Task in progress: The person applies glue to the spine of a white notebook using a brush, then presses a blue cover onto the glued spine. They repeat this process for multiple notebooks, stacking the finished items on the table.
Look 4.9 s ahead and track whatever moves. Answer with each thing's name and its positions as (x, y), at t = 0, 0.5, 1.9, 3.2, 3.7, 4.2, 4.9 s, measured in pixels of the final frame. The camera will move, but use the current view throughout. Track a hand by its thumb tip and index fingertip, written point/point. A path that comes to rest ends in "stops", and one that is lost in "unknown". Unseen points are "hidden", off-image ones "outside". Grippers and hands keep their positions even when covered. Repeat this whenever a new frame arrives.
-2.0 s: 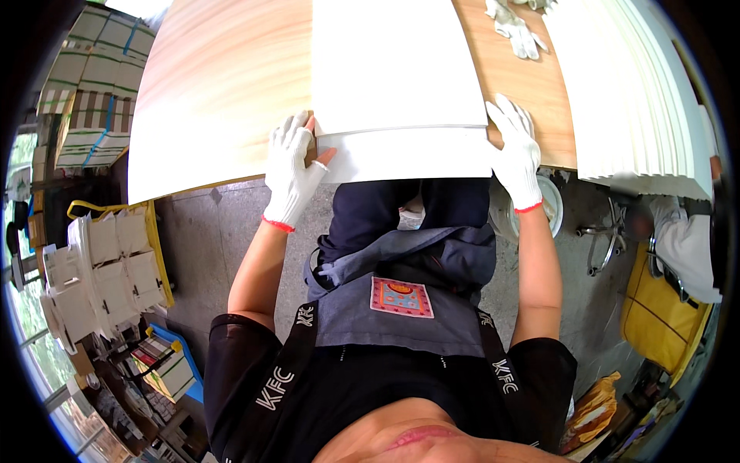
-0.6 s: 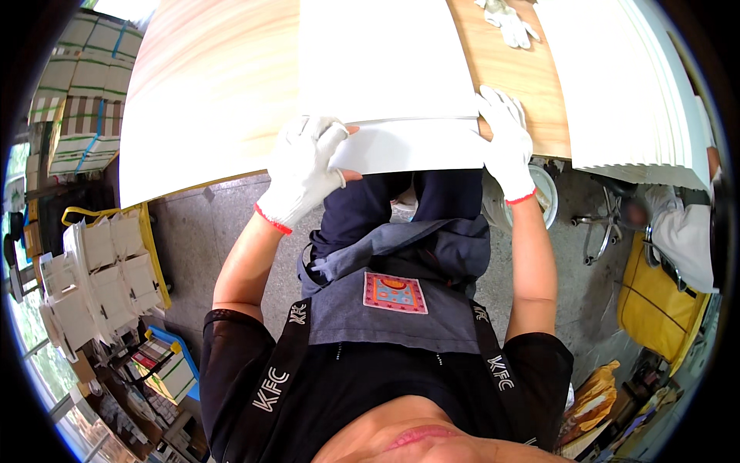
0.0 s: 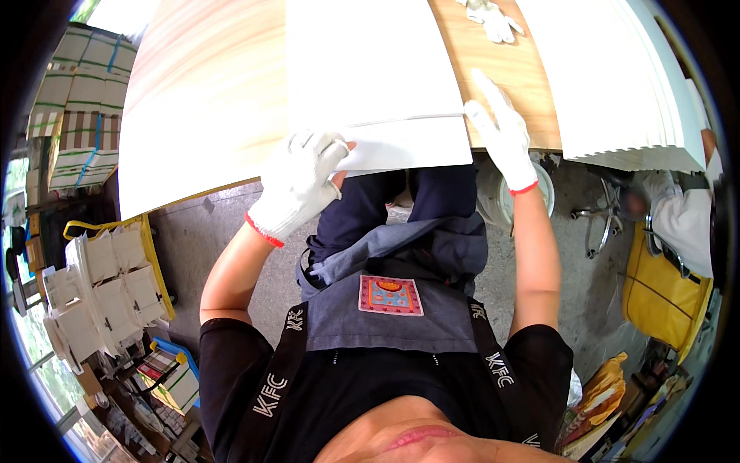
white notebook: (370, 52) (370, 52) (370, 52) (370, 52) (370, 52) (370, 52) (352, 36)
blue cover strip with white back: (399, 145) (393, 136) (372, 107) (367, 94) (370, 105) (383, 107) (367, 100)
loose white glove with red cuff: (493, 20) (493, 20) (493, 20) (336, 124) (278, 135) (494, 85) (515, 94)
left hand: (339, 172)/(348, 151) (338, 150)/(328, 148) (324, 111)/(312, 97) (325, 97)/(387, 91) (375, 114)/(388, 78) (372, 96)/(404, 86) (316, 112)/(323, 110)
right hand: (466, 108)/(478, 76) (431, 109)/(431, 88) (414, 98)/(431, 82) (362, 148)/(367, 129) (302, 152)/(304, 136) (508, 101)/(513, 85) (439, 57)/(438, 40)

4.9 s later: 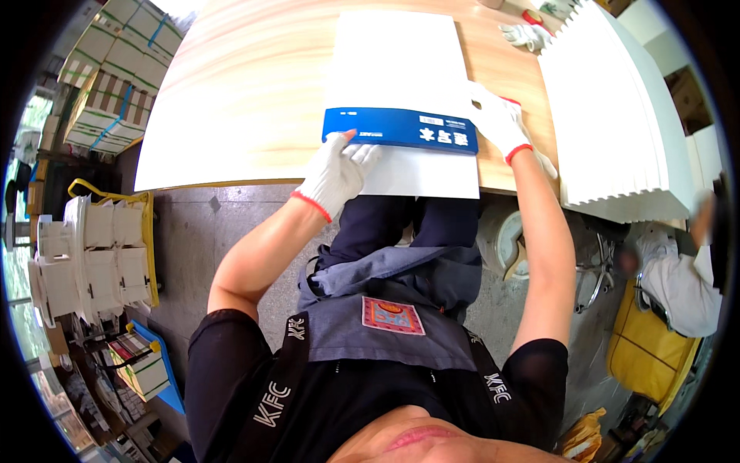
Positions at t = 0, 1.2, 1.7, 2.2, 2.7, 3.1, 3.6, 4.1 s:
white notebook: (397, 69) (241, 89) stops
white notebook: (613, 98) (613, 98) (613, 98) (661, 126) (648, 103) (467, 40) (408, 84) (398, 88)
blue cover strip with white back: (400, 127) (228, 146) stops
left hand: (349, 131)/(354, 131) (277, 100)/(296, 87) (614, 135)/(635, 132) (621, 120)/(640, 128) (633, 65)/(633, 75) (356, 17)/(363, 37) (332, 119)/(322, 106) (340, 174)/(321, 141)
right hand: (464, 102)/(465, 87) (358, 140)/(362, 105) (471, 205)/(486, 181) (487, 218)/(498, 197) (490, 231)/(501, 209) (572, 122)/(528, 110) (464, 114)/(477, 115) (462, 171)/(486, 142)

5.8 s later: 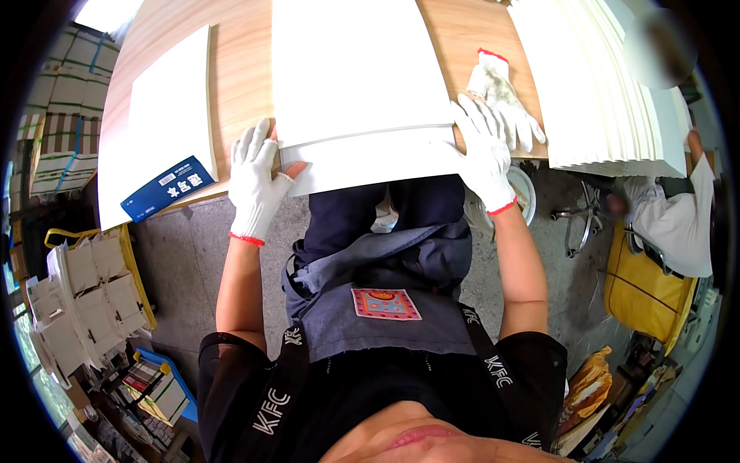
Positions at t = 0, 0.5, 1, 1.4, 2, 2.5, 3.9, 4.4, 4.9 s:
white notebook: (356, 64) (356, 64) (356, 64) (356, 64) (356, 64) (356, 64) (356, 64) (358, 39) (344, 41)
blue cover strip with white back: (370, 160) (377, 157) (379, 135) (365, 113) (360, 117) (364, 114) (366, 112) (365, 105) (361, 99)
loose white glove with red cuff: (503, 98) (503, 98) (503, 98) (503, 98) (503, 98) (492, 78) (460, 75) (488, 70) (506, 90)
left hand: (298, 164)/(273, 141) (319, 189)/(324, 128) (313, 142)/(313, 139) (305, 109)/(291, 110) (314, 116)/(314, 93) (323, 125)/(384, 103) (337, 163)/(349, 135) (306, 117)/(306, 115) (285, 115)/(290, 116)
right hand: (438, 142)/(456, 104) (442, 139)/(459, 104) (422, 103)/(430, 97) (402, 107)/(421, 87) (398, 104)/(422, 93) (486, 92)/(487, 70) (475, 107)/(473, 76) (478, 61)/(484, 49) (431, 30)/(411, 35)

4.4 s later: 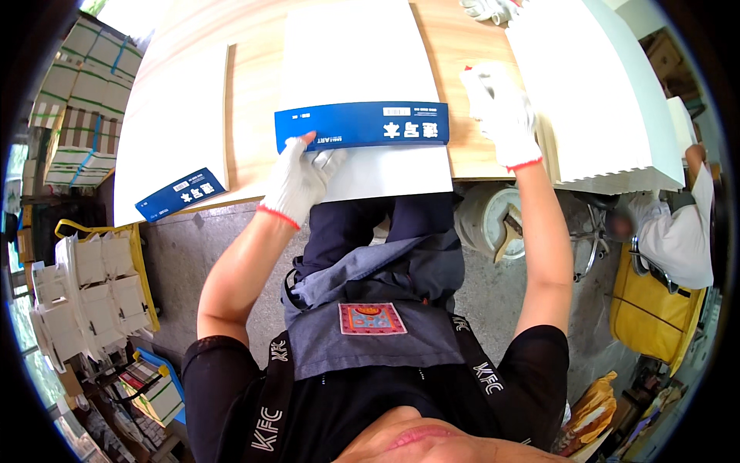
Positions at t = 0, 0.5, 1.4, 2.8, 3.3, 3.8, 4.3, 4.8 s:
white notebook: (355, 64) (344, 65) (181, 135) (182, 122) stops
white notebook: (624, 90) (624, 90) (624, 90) (624, 90) (669, 124) (658, 93) (394, 53) (349, 81)
blue cover strip with white back: (362, 125) (361, 119) (197, 186) (177, 200) stops
loose white glove with red cuff: (480, 90) (497, 110) stops
left hand: (308, 135)/(310, 133) (288, 132)/(293, 133) (162, 195)/(154, 196) (251, 81)/(238, 34) (621, 77)/(607, 91) (613, 32)/(615, 45) (291, 71)/(302, 62) (284, 136)/(260, 115)
right hand: (469, 82)/(477, 70) (429, 54)/(410, 59) (226, 114)/(246, 104) (230, 194)/(245, 169) (380, 219)/(377, 196) (427, 232)/(418, 210) (515, 72)/(475, 80) (429, 98)/(438, 88)

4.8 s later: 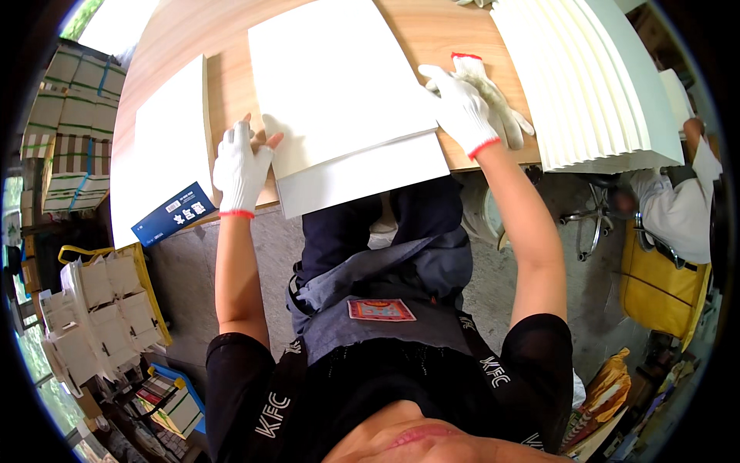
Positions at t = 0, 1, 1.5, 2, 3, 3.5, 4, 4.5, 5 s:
blue cover strip with white back: (364, 176) (364, 176) (364, 176) (364, 176) (364, 176) (367, 173) (354, 132) (350, 130) (348, 132)
loose white glove with red cuff: (495, 98) (495, 98) (495, 98) (495, 98) (495, 98) (495, 98) (495, 98) (495, 98) (467, 78)
left hand: (274, 143)/(248, 124) (294, 184)/(268, 163) (292, 183)/(269, 166) (295, 183)/(271, 165) (298, 184)/(274, 152) (311, 195)/(324, 158) (304, 143)/(299, 134) (302, 144)/(294, 125) (300, 143)/(376, 122)
right hand: (419, 91)/(428, 80) (423, 149)/(438, 109) (423, 148)/(437, 109) (428, 144)/(439, 109) (431, 145)/(438, 107) (436, 134)/(437, 106) (400, 101)/(413, 97) (384, 112)/(404, 97) (450, 87)/(456, 71)

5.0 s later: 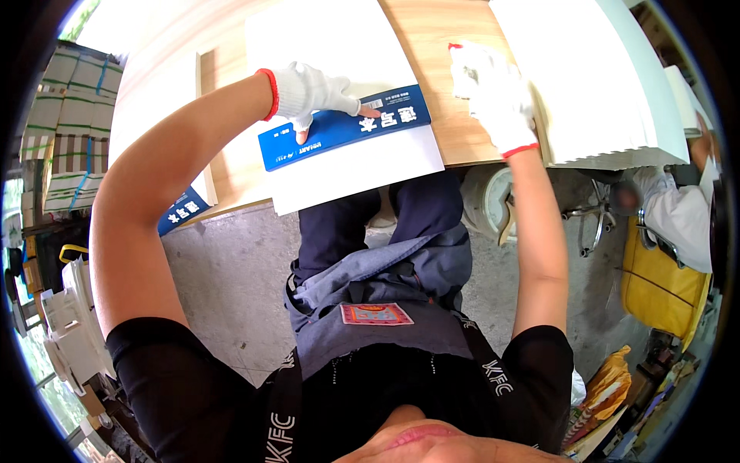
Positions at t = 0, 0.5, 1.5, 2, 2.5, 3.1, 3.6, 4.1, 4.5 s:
white notebook: (330, 49) (330, 49) (330, 49) (302, 61) (257, 85) (174, 143) (179, 135) (158, 132) (158, 132)
blue cover strip with white back: (345, 127) (362, 121) (341, 122) (339, 109) (274, 163) (192, 197) (187, 198) (149, 220) (149, 220)
loose white glove with red cuff: (468, 72) (265, 160) (513, 113) stops
left hand: (296, 139)/(374, 117) (310, 118)/(388, 116) (300, 175)/(308, 165) (283, 124)/(287, 124) (212, 185)/(210, 169) (153, 208)/(148, 210) (153, 210)/(148, 210) (274, 80)/(256, 22) (595, 103)/(610, 76)
right hand: (450, 81)/(456, 65) (307, 174)/(304, 164) (425, 113)/(412, 85) (427, 47)/(419, 38) (362, 48)/(355, 42) (212, 113)/(233, 99) (205, 120)/(225, 106) (294, 182)/(305, 158) (376, 203)/(385, 183)

